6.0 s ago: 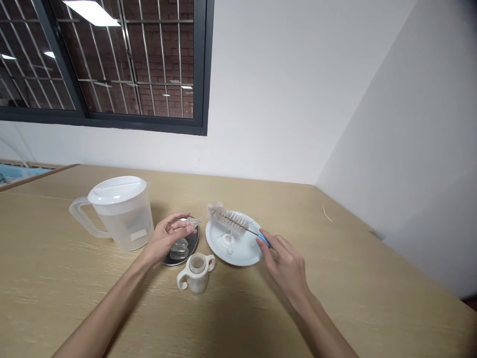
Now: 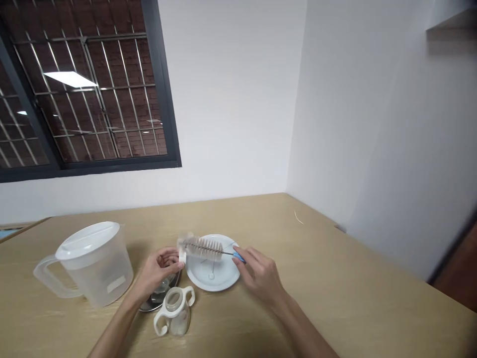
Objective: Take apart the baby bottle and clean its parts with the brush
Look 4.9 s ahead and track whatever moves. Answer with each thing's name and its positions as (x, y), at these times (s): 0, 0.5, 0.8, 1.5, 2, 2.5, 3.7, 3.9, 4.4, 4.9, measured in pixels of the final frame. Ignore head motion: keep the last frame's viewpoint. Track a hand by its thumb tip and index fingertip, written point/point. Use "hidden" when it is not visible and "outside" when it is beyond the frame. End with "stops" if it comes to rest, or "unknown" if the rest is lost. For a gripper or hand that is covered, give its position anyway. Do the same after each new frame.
white bottle collar ring: (183, 256) (173, 255) (175, 256) (175, 254) (176, 256) (174, 255) stops
left hand: (183, 263)/(182, 253) (172, 263)/(175, 252) (173, 263)/(175, 249) (173, 265)/(173, 251) (174, 266)/(174, 251) (174, 265)/(172, 251) (177, 265)/(172, 254) (177, 265)/(173, 255) (176, 264)/(171, 254) (174, 263)/(168, 254)
right hand: (239, 258)/(235, 247) (234, 263)/(229, 251) (235, 263)/(230, 250) (234, 263)/(229, 252) (233, 264)/(228, 253) (234, 261)/(231, 251) (230, 268)/(225, 259) (231, 268)/(225, 258) (231, 268)/(225, 258) (234, 266)/(229, 256)

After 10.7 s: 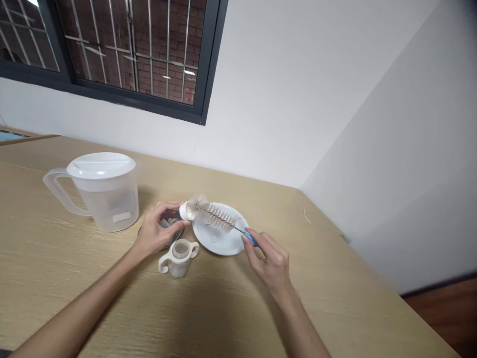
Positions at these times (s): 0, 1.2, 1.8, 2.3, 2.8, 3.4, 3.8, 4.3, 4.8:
bottle brush with blue handle: (227, 223) (229, 222) (228, 223) (229, 223) (230, 224) (235, 218) (237, 218) (239, 217) (235, 218)
right hand: (247, 241)/(245, 231) (249, 240)/(247, 231) (249, 241)/(247, 231) (251, 240)/(249, 229) (251, 240)/(250, 231) (253, 238)/(252, 228) stops

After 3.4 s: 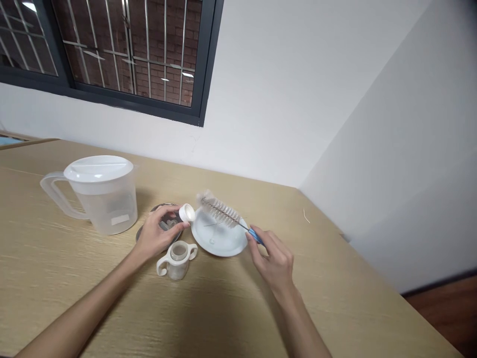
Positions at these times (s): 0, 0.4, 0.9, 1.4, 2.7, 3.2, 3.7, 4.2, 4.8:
bottle brush with blue handle: (233, 219) (235, 219) (237, 218) (233, 220) (230, 221) (224, 225) (228, 223) (232, 219) (229, 221)
right hand: (251, 239)/(250, 229) (253, 238)/(253, 229) (254, 237)/(253, 228) (251, 239)/(251, 229) (246, 239)/(245, 230) (242, 242)/(240, 231) (245, 242)/(244, 231) stops

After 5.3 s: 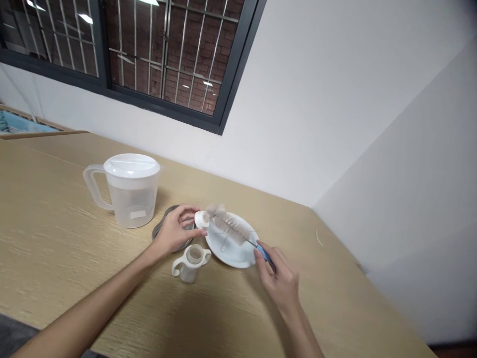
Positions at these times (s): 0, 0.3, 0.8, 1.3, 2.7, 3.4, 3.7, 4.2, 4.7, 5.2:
bottle brush with blue handle: (240, 234) (254, 226) (255, 226) (253, 228) (253, 227) (260, 225) (276, 219) (285, 233) (271, 245) (275, 250)
white bottle collar ring: (202, 220) (189, 205) (183, 207) (180, 207) (179, 212) stops
left hand: (206, 233)/(198, 211) (194, 216)/(184, 200) (187, 212)/(183, 201) (185, 213)/(180, 201) (183, 215)/(177, 211) (185, 202)/(182, 203) (205, 202)/(201, 214) (242, 223)/(231, 221) (240, 227)/(233, 222) (238, 228)/(231, 224)
right hand: (259, 253)/(258, 242) (267, 249)/(268, 241) (269, 247)/(269, 241) (267, 247)/(267, 241) (269, 249)/(268, 241) (275, 247)/(275, 240) (288, 242)/(287, 238) (293, 246)/(289, 250) (275, 256)/(277, 260) (288, 246)/(280, 250)

